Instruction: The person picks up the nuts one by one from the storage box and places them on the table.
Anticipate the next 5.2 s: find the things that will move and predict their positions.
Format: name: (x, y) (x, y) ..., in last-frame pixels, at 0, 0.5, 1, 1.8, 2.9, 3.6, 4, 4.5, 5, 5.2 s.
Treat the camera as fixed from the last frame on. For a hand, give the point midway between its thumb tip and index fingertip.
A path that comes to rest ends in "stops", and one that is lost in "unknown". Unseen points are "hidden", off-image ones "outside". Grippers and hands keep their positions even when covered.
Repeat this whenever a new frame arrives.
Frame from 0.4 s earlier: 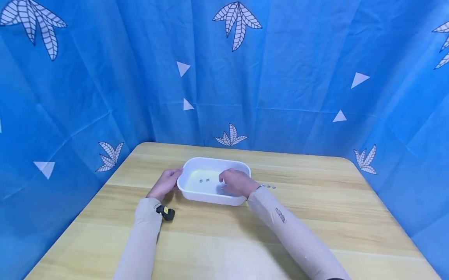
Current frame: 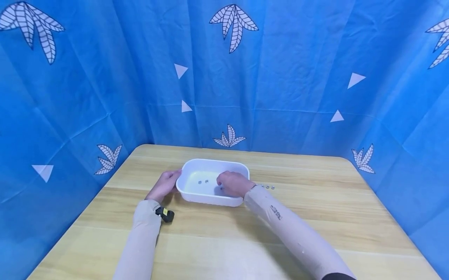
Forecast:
small metal hex nut: hidden hidden hidden hidden (255, 166) (270, 177) hidden hidden hidden hidden
right hand: (217, 187) (215, 188) (215, 189) (230, 182) (257, 171) (272, 182) (278, 187) stops

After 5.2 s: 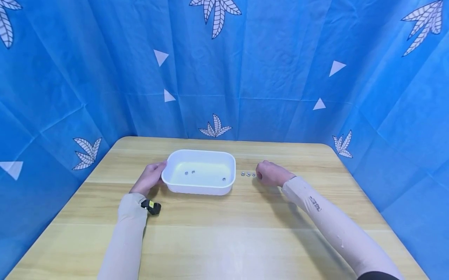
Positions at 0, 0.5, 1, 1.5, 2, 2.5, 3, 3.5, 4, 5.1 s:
right hand: (261, 178) (262, 178) (262, 170) (256, 164) (245, 161) (228, 163) (216, 170) (214, 177) stops

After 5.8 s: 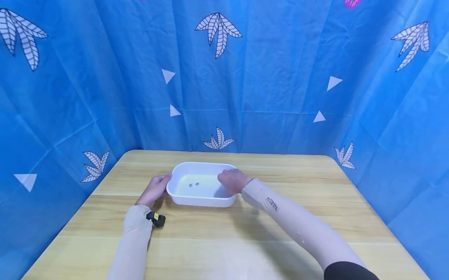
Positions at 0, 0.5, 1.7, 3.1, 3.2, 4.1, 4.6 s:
right hand: (222, 187) (231, 179) (252, 181) (256, 190) (255, 191) (259, 183) (249, 176)

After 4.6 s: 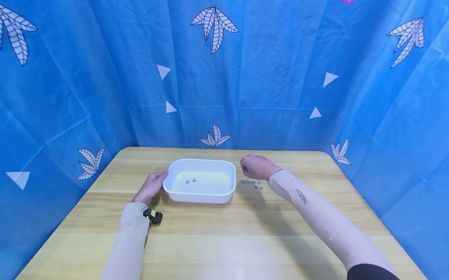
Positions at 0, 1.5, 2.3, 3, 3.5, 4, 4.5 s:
right hand: (245, 172) (199, 176) (187, 182) (184, 184) (188, 187) (195, 187) (212, 175)

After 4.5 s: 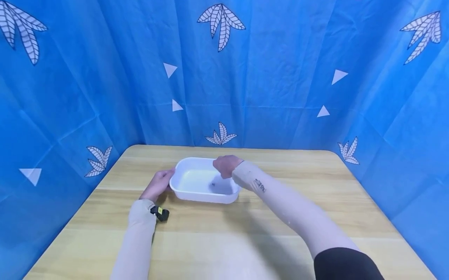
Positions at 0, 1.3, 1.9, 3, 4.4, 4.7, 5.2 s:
right hand: (218, 174) (244, 166) (251, 174) (253, 184) (251, 168) (239, 167) (225, 171)

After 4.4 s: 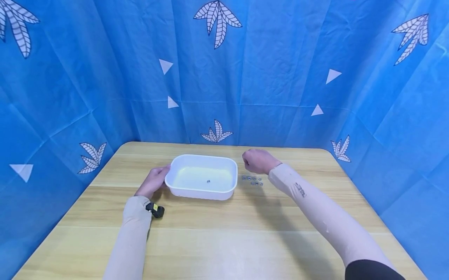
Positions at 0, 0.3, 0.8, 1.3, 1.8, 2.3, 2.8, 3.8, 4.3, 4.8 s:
right hand: (246, 166) (234, 165) (220, 169) (206, 174) (204, 177) (203, 181) (202, 183) (216, 177) (228, 168) (238, 166)

